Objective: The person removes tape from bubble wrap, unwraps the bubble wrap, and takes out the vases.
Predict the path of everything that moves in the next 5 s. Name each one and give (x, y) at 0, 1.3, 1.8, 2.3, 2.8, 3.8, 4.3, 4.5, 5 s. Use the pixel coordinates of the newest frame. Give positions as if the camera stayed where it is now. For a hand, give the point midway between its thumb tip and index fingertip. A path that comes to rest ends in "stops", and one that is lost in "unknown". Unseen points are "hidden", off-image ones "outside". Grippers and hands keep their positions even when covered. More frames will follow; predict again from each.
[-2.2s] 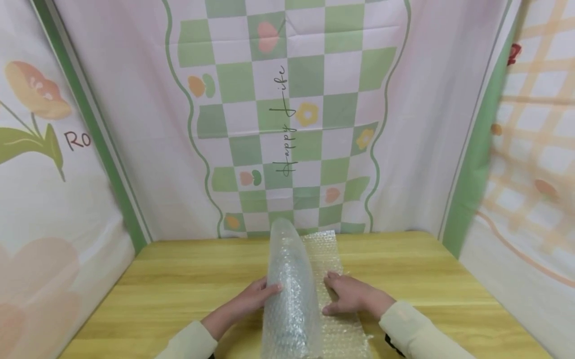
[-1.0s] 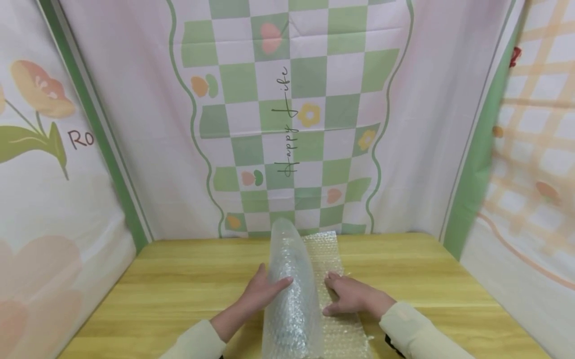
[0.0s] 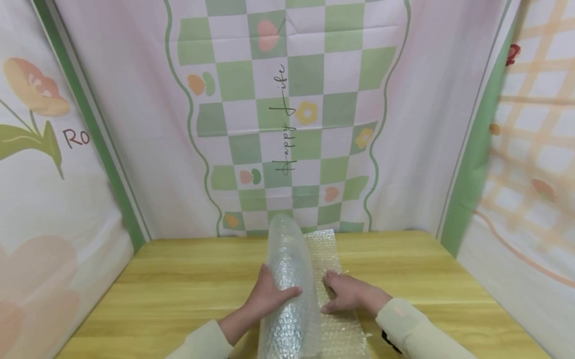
left hand: (293, 275) (284, 275) (279, 275) (280, 273) (285, 273) (292, 277) (289, 275) (286, 274) (282, 273)

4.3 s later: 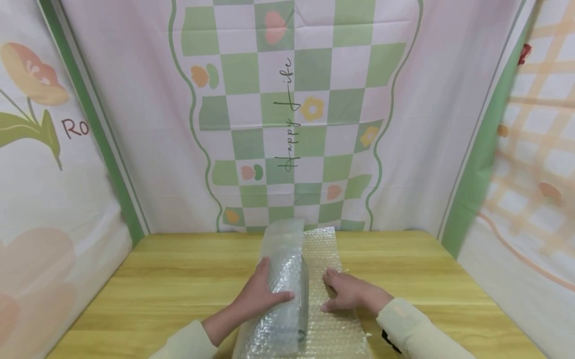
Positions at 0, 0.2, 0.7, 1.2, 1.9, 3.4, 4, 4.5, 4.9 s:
clear bubble wrap sheet: (297, 296) (296, 296) (295, 297) (294, 297) (294, 297) (295, 296) (289, 297) (285, 297) (284, 297)
left hand: (291, 274) (288, 273) (283, 272) (283, 273) (288, 274) (289, 274) (270, 269) (258, 272) (251, 271)

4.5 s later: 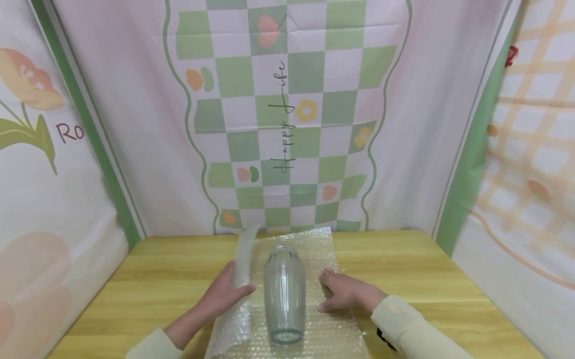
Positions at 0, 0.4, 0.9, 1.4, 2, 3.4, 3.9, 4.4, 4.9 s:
clear bubble wrap sheet: (282, 297) (280, 298) (278, 298) (275, 298) (272, 298) (265, 298) stops
left hand: (254, 273) (248, 272) (241, 270) (234, 269) (220, 278) (200, 298) (198, 296) (204, 291) (214, 297)

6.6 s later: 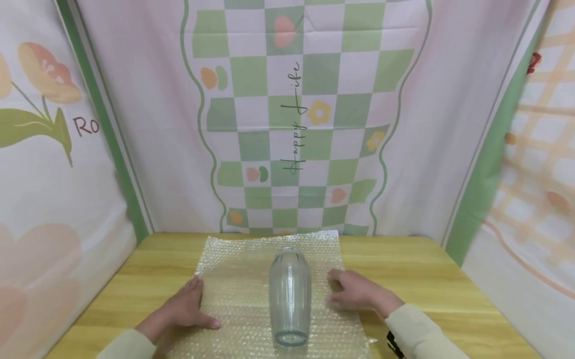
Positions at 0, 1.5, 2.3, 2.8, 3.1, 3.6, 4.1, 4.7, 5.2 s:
right hand: (339, 288) (303, 261) (298, 265) (304, 264) (309, 257) (344, 233) (388, 223) (430, 228) (459, 238)

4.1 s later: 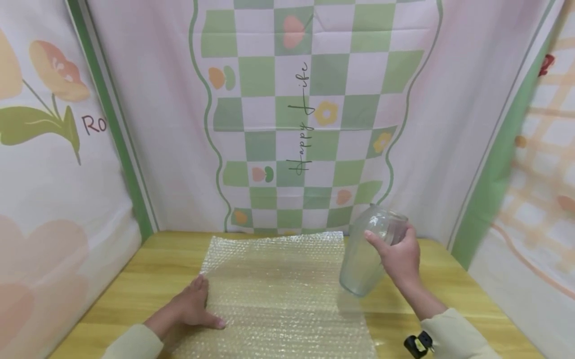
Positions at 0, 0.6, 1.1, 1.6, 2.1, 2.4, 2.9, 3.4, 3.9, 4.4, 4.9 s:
right hand: (395, 225) (438, 231) (467, 242) (477, 244) (483, 245) (487, 246) (486, 246) (487, 248) (488, 248) (488, 250) (506, 247)

